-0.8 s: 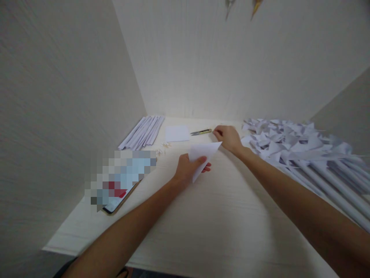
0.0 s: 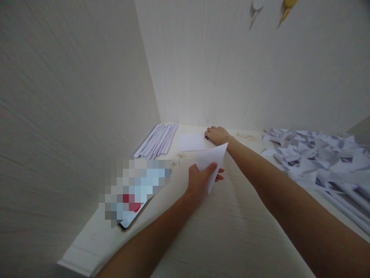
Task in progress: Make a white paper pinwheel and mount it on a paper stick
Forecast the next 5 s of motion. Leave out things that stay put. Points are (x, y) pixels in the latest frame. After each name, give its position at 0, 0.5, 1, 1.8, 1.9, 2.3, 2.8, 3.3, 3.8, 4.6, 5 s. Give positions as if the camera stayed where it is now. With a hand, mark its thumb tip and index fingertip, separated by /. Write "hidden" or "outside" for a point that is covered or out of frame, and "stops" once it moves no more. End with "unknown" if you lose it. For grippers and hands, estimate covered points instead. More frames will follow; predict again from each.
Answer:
creased white paper square: (212, 159) (212, 159) (212, 158) (225, 160) (225, 160) (223, 160) (225, 160) stops
small thread snips: (209, 137) (219, 130) (259, 182) (246, 184) (244, 184) (241, 185) stops
left hand: (218, 162)/(218, 164) (219, 162)/(217, 163) (221, 165)/(219, 168) (228, 173)/(227, 179) (228, 173)/(226, 178) (227, 172)/(226, 170) (228, 172)/(229, 171) stops
right hand: (209, 135)/(207, 137) (221, 134)/(217, 133) (255, 171)/(241, 176) (242, 183)/(243, 200) (240, 183)/(243, 199) (235, 185)/(240, 199) (239, 185)/(236, 193) (238, 182)/(232, 192) stops

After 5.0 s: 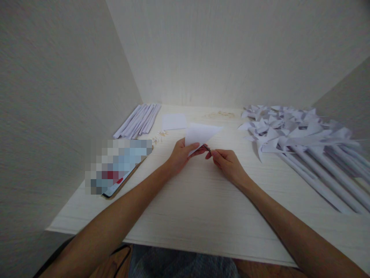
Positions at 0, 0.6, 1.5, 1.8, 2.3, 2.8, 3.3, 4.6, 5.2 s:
small thread snips: (211, 151) (211, 151) (211, 152) (211, 152) (211, 151) (211, 151) (211, 150) (212, 150) (226, 146)
right hand: (211, 150)/(205, 160) (211, 150)/(206, 161) (211, 151)/(206, 162) (211, 151)/(206, 162) (211, 150)/(206, 162) (210, 149)/(206, 161) (210, 149)/(205, 161) (212, 149)/(204, 156) (213, 147)/(211, 148)

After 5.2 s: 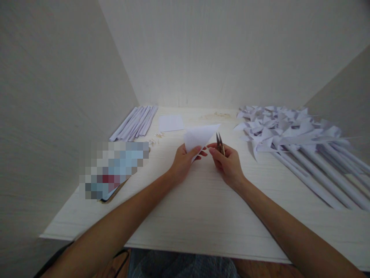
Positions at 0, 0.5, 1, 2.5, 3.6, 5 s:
creased white paper square: (198, 136) (203, 140) (203, 140) (205, 140) (206, 140) (207, 144)

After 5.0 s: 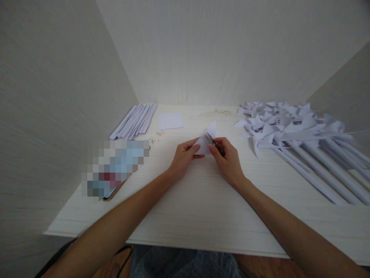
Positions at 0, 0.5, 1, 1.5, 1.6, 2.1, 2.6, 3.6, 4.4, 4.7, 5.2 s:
creased white paper square: (206, 141) (207, 140) (207, 140) (207, 140) (207, 140) (207, 140) (209, 140) (216, 167) (208, 136) (207, 135) (204, 135)
small thread snips: (215, 144) (213, 146) (215, 146) (216, 147) (216, 147) (216, 147) (225, 139) (173, 116) (170, 120) stops
left hand: (203, 145)/(206, 138) (202, 144)/(205, 138) (202, 145)/(206, 141) (203, 145)/(206, 142) (203, 145)/(206, 142) (202, 145)/(206, 141) (201, 144)/(204, 143) (194, 160)/(201, 166) (195, 139)/(197, 141) (197, 139)/(199, 139) (197, 138)/(198, 138)
right hand: (210, 146)/(210, 145) (207, 149)/(208, 143) (209, 148)/(208, 147) (209, 148)/(208, 147) (209, 148)/(208, 147) (209, 148)/(208, 147) (220, 141)/(222, 138) (172, 119)/(172, 114) (204, 137)/(204, 138) (212, 149)/(217, 147) (216, 142)/(218, 145)

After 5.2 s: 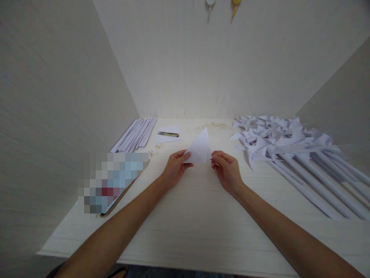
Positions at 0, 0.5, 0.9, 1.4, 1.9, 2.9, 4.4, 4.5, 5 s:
creased white paper square: (201, 150) (199, 150) (200, 152) (201, 153) (196, 154) stops
left hand: (193, 153)/(195, 152) (193, 153)/(194, 152) (196, 157)/(194, 145) (206, 174)/(195, 142) (189, 150)/(193, 151) (191, 152)/(190, 149) (193, 157)/(190, 149) stops

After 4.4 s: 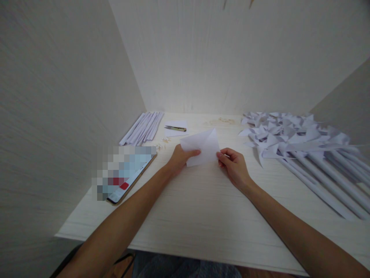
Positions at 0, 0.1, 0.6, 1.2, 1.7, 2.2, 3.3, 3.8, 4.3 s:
creased white paper square: (202, 148) (202, 148) (202, 148) (202, 148) (202, 147) (201, 151) (207, 153) (211, 154) (212, 153)
left hand: (202, 151)/(199, 143) (202, 151)/(199, 143) (202, 150)/(199, 143) (202, 151)/(200, 144) (202, 151)/(200, 143) (200, 145)/(200, 146) (191, 139)/(186, 149) (190, 139)/(186, 152) (193, 143)/(198, 142)
right hand: (216, 153)/(218, 158) (216, 152)/(218, 158) (216, 152)/(218, 157) (216, 153)/(218, 157) (215, 154)/(219, 158) (215, 154)/(219, 159) (225, 152)/(231, 160) (230, 151)/(230, 156) (228, 153)/(225, 153)

